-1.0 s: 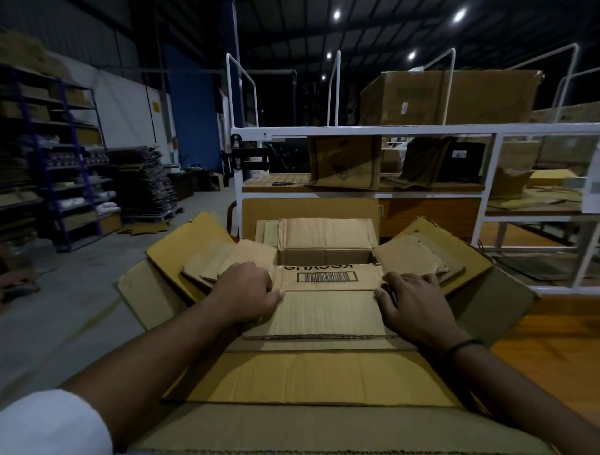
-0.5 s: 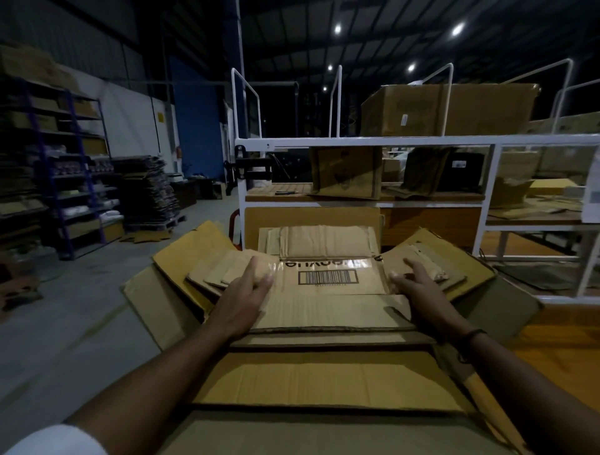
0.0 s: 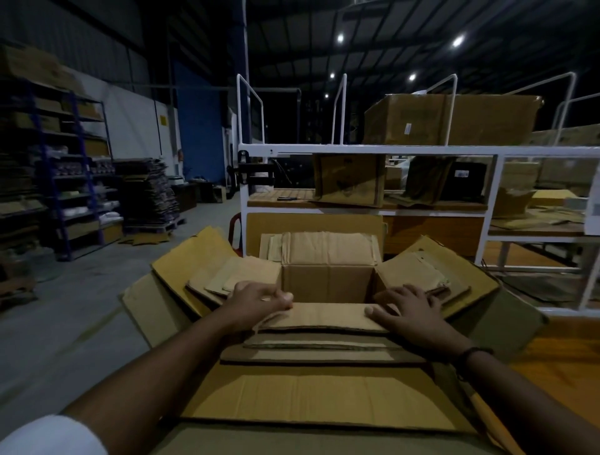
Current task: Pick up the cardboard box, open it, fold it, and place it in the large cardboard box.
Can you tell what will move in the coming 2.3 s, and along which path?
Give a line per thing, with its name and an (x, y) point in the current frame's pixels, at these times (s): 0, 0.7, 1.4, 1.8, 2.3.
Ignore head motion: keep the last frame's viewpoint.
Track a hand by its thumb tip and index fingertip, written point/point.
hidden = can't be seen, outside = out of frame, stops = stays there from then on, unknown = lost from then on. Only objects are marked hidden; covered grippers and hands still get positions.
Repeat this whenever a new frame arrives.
left hand: (293, 295)/(288, 309) (299, 316)/(273, 279) stops
right hand: (367, 305)/(372, 304) (357, 313)/(379, 300) (350, 309)/(371, 303) (349, 307)/(368, 306) (342, 306)/(374, 318)

